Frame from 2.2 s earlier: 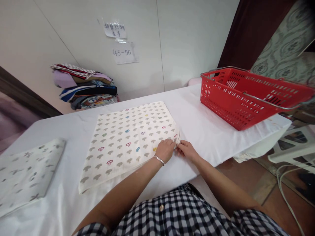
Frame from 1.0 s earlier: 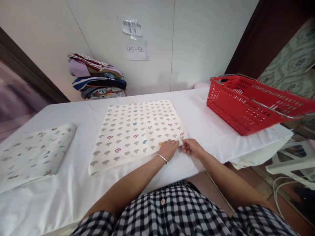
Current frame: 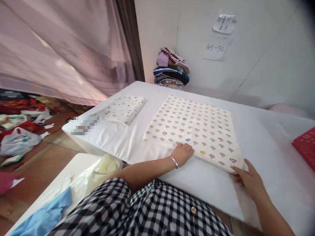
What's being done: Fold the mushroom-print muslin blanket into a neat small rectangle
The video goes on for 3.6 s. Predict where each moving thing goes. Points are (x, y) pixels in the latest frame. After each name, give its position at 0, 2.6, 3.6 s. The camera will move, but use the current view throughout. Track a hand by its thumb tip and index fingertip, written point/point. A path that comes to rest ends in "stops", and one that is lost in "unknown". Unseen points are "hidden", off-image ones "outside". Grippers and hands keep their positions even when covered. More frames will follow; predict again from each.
left hand: (190, 153)/(191, 153) (136, 143)/(142, 139) (165, 148)/(167, 147)

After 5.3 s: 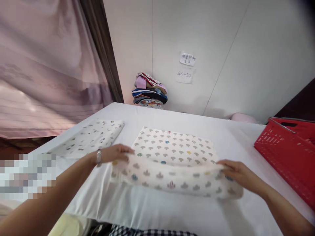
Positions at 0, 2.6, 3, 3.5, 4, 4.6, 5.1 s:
mushroom-print muslin blanket: (175, 164) (175, 156) (174, 159) (175, 161) (175, 162) (176, 161) (173, 161)
right hand: (223, 172)/(215, 167) (216, 150)/(218, 148) (199, 142)/(195, 138) (184, 142)/(182, 140) (184, 139)/(181, 139) (180, 139)/(181, 135) (176, 143)/(176, 137)

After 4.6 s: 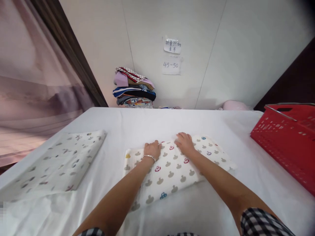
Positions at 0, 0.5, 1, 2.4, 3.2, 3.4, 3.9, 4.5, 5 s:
mushroom-print muslin blanket: (173, 168) (169, 169) (166, 166) (165, 168) (166, 172) (166, 172) (165, 173) (175, 170) (182, 168)
left hand: (160, 144)/(157, 146) (144, 146)/(141, 149) (137, 148)/(136, 147) unknown
right hand: (175, 142)/(175, 136) (171, 148)/(170, 141) (199, 143)/(200, 136) (223, 171)/(222, 162) (202, 142)/(200, 140) (202, 142)/(201, 143) (202, 142)/(204, 144) (221, 160)/(222, 157) (223, 156)/(221, 150)

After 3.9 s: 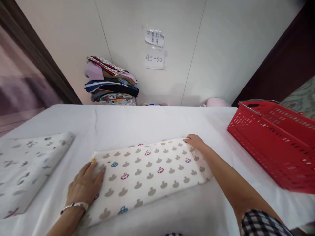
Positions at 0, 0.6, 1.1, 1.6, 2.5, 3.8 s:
mushroom-print muslin blanket: (147, 176) (157, 171) (164, 168) (162, 174) (162, 173) (156, 176)
left hand: (103, 169)/(97, 163) (90, 187)/(83, 183) (100, 203)/(97, 204) (100, 177)/(97, 177) (97, 171)/(96, 173) (97, 172)/(95, 175)
right hand: (185, 139)/(187, 141) (202, 155)/(203, 153) (203, 152)/(203, 146) (141, 212)/(134, 196) (143, 220)/(133, 210) (139, 150)/(142, 151)

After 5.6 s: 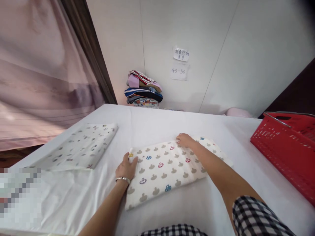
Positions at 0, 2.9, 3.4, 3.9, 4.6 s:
mushroom-print muslin blanket: (173, 167) (203, 149) (198, 150) (188, 157) (176, 159)
right hand: (179, 142)/(177, 142) (221, 148)/(211, 145) (221, 154)/(223, 147) (217, 164)/(213, 158) (196, 175)/(194, 167)

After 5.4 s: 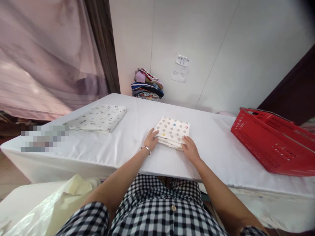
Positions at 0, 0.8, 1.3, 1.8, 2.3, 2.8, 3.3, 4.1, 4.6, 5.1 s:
mushroom-print muslin blanket: (172, 132) (173, 132) (173, 133) (171, 133) (170, 132) (167, 132) (163, 128) stops
left hand: (156, 138)/(158, 132) (156, 141)/(161, 136) (157, 140)/(162, 138) (156, 146)/(162, 142) (148, 138)/(156, 134) (168, 147)/(174, 143) (144, 130)/(150, 128) (172, 135)/(177, 134) (174, 134)/(177, 136) (177, 135)/(178, 135)
right hand: (183, 144)/(181, 139) (182, 150)/(180, 144) (187, 148)/(179, 145) (186, 153)/(179, 147) (179, 149)/(176, 142) (188, 130)/(189, 124) (183, 138)/(182, 133) (183, 136)/(180, 135) stops

